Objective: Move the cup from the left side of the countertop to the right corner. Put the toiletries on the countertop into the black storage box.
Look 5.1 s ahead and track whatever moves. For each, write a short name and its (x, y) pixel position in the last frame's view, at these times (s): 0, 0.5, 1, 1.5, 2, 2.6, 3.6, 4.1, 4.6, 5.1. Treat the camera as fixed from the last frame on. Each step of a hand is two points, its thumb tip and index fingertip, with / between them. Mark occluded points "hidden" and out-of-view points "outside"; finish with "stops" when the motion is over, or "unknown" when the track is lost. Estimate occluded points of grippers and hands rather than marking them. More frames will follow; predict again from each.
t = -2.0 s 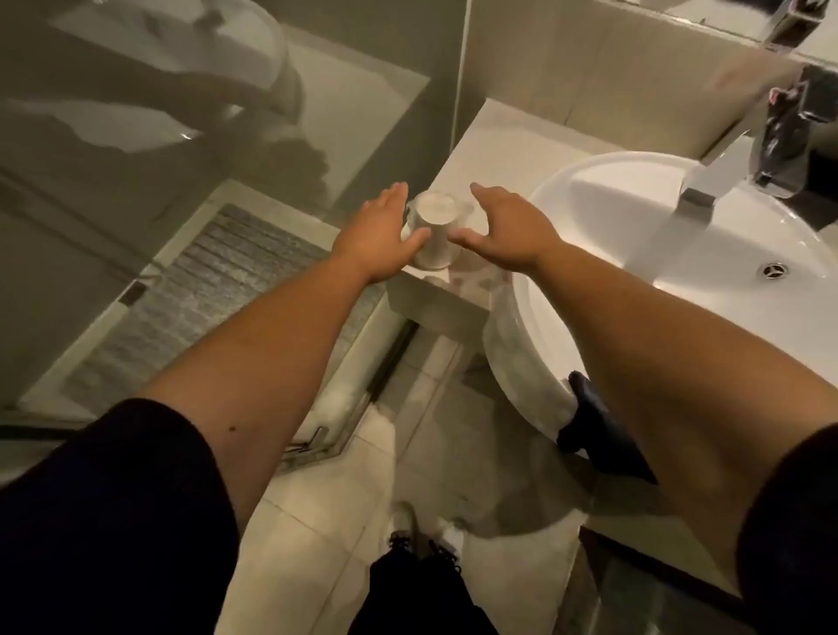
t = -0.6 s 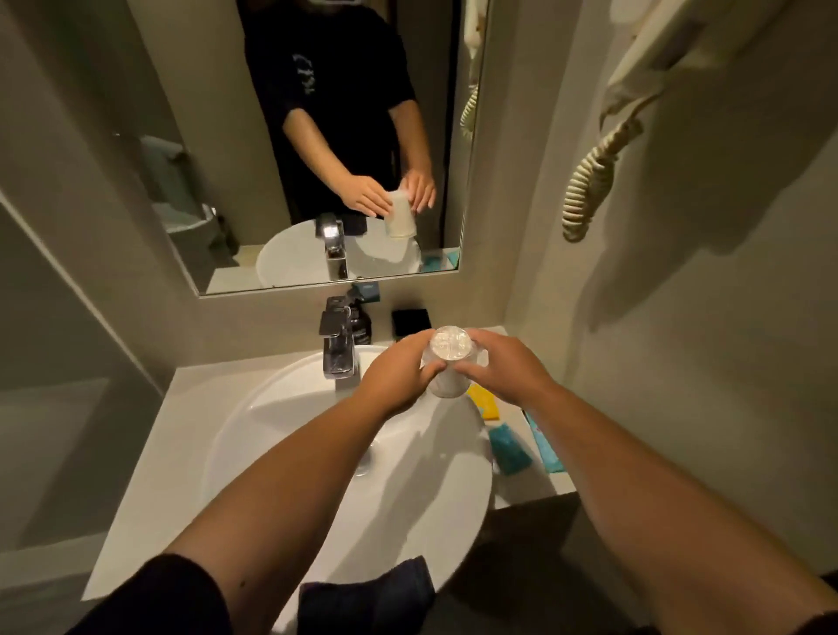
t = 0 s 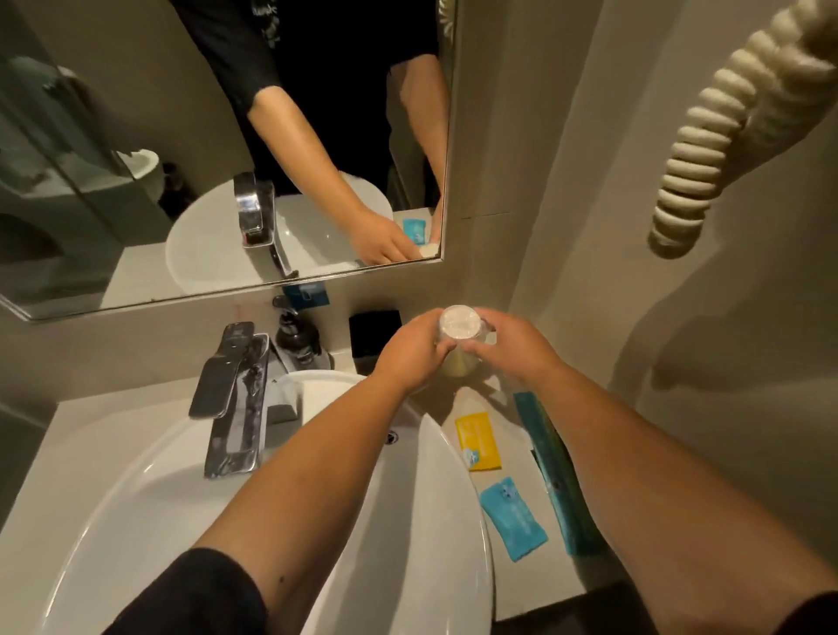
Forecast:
white cup in plastic wrap: (460, 339) (475, 329) (476, 321) stops
small blue sachet: (513, 518) (513, 518) (513, 518) (501, 502) (479, 434) (479, 446) (380, 320) (387, 339) (411, 327) (404, 339)
small yellow sachet: (477, 441) (477, 441) (477, 441) (477, 441) (477, 441) (458, 436) (360, 312) (369, 331) (394, 327) (393, 326)
black storage box: (375, 338) (375, 338) (375, 338) (375, 338) (375, 338) (375, 338) (375, 338) (375, 338) (392, 347) (394, 347)
left hand: (455, 340)/(451, 315) (460, 332)/(453, 321) (450, 353)/(452, 338) (422, 433)/(418, 408) (421, 429)/(421, 406) stops
right hand: (457, 345)/(463, 315) (474, 335)/(486, 305) (496, 363)/(508, 337) (498, 511)/(517, 488) (472, 426)/(492, 438) (464, 430)/(477, 434) (368, 295)/(374, 297) (371, 314)/(380, 316) (397, 302)/(404, 307) (400, 322)/(401, 326)

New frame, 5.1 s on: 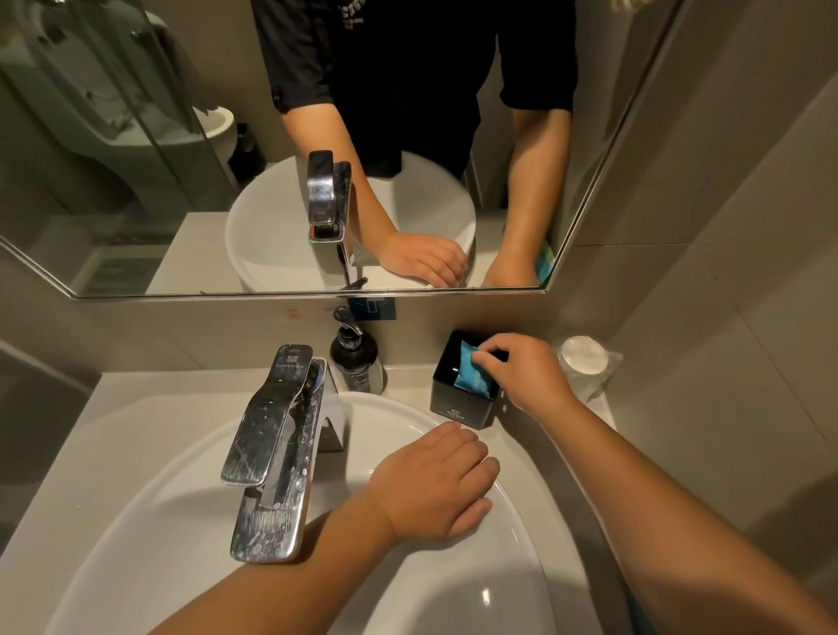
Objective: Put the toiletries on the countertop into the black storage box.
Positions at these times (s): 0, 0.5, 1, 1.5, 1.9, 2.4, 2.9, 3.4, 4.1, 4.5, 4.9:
long teal toothbrush packet: (648, 562) (648, 562) (648, 562) (648, 562) (634, 525) (621, 530) (519, 296) (484, 334) (469, 329) stops
long white packet with black label: hidden hidden hidden hidden hidden hidden hidden hidden (628, 557) (622, 549) (530, 311)
right hand: (473, 352)/(474, 357) (478, 347)/(470, 345) (479, 349)/(474, 340) (609, 404)/(594, 413) (642, 594)/(635, 573) (646, 574)/(650, 547) (518, 317)/(519, 327) (489, 355)/(488, 358) (641, 582)/(637, 567) (621, 538)/(640, 571) (522, 324)/(527, 344)

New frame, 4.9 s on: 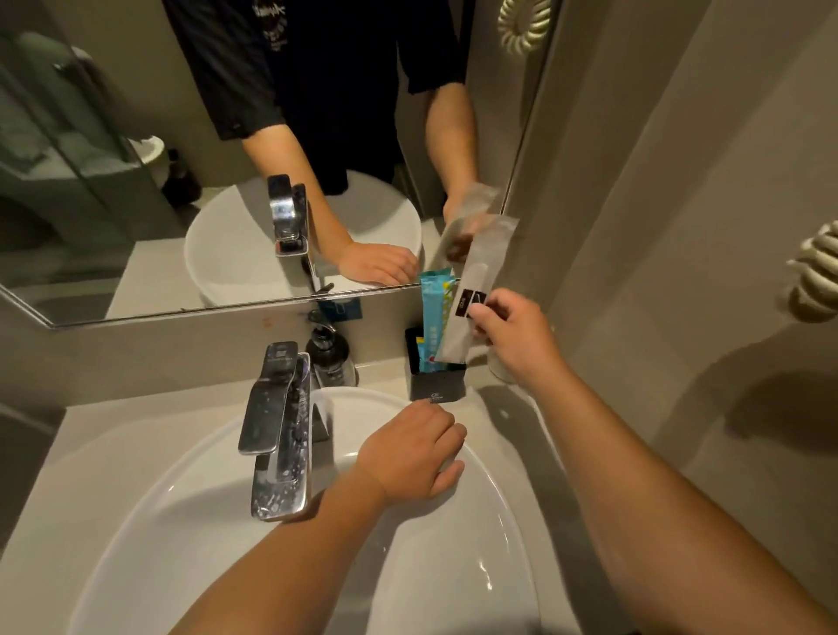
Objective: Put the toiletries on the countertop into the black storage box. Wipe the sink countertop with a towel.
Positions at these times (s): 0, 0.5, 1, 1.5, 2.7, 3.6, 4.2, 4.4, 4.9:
long white packet with black label: (474, 293) (443, 330) stops
dark navy towel: hidden hidden hidden outside outside outside outside outside (113, 420)
left hand: (460, 455)/(450, 441) (459, 455)/(448, 438) (458, 452)/(451, 439) (412, 527)/(393, 497) outside outside outside outside (72, 444)/(93, 406)
right hand: (470, 307)/(476, 323) (444, 346)/(447, 359) (474, 378)/(481, 355) (455, 524)/(468, 465) outside outside (198, 505)/(213, 455) (215, 512)/(220, 441) (237, 514)/(234, 445)

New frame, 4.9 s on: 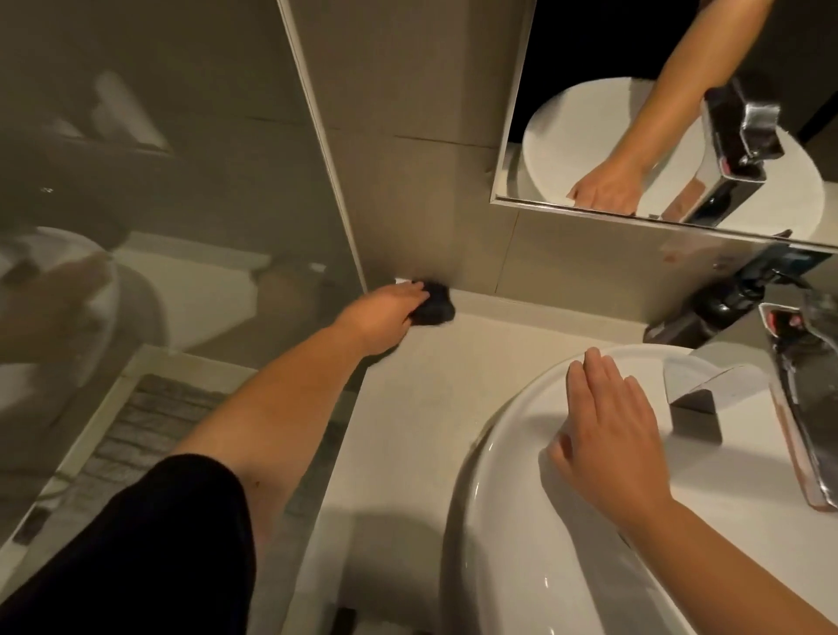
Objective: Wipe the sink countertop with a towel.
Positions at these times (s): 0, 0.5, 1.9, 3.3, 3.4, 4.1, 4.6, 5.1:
dark navy towel: (429, 304) (401, 409) (469, 310) outside (350, 570) (534, 334) (408, 556) outside
left hand: (406, 314)/(423, 285) (392, 438)/(403, 393) (462, 323)/(477, 296) (330, 633)/(354, 612) (331, 534)/(348, 512) (530, 362)/(555, 340) (404, 590)/(436, 534) outside
right hand: (572, 446)/(580, 375) (573, 446)/(581, 376) (566, 439)/(579, 372) (565, 449)/(579, 363) (563, 449)/(578, 365) (572, 448)/(577, 375) (567, 447)/(579, 365) outside/(617, 593)

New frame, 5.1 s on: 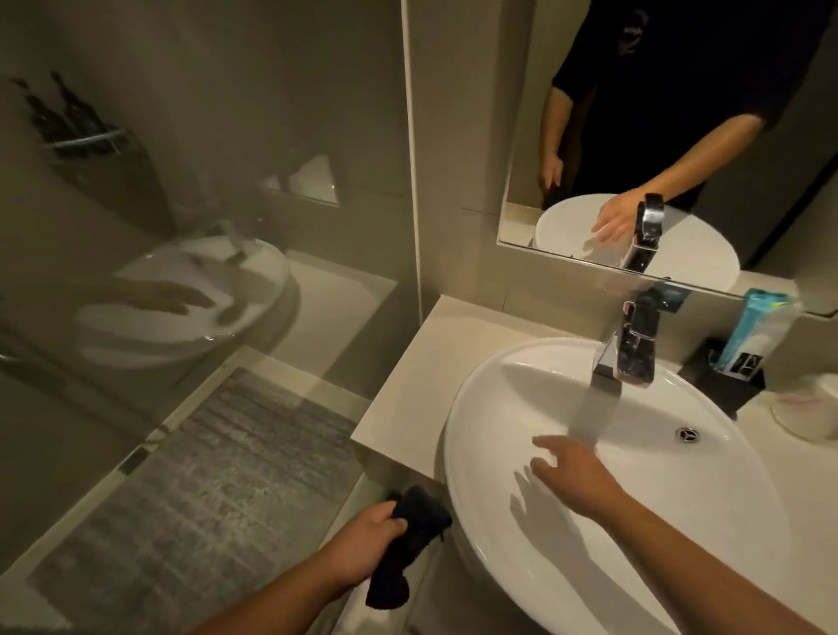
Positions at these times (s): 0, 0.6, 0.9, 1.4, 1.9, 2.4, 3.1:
dark navy towel: (407, 543) (611, 521) (632, 516) (663, 525) outside (565, 618) (566, 625)
left hand: (401, 524)/(416, 524) (570, 543)/(602, 485) (573, 497)/(580, 438) (578, 495)/(586, 484) (540, 584)/(541, 578) (527, 546)/(521, 529) (523, 530)/(501, 533)
right hand: (533, 463)/(532, 448) (597, 492)/(586, 473) (642, 491)/(629, 469) (710, 546)/(702, 534) outside (621, 595)/(628, 574) (633, 581)/(638, 555)

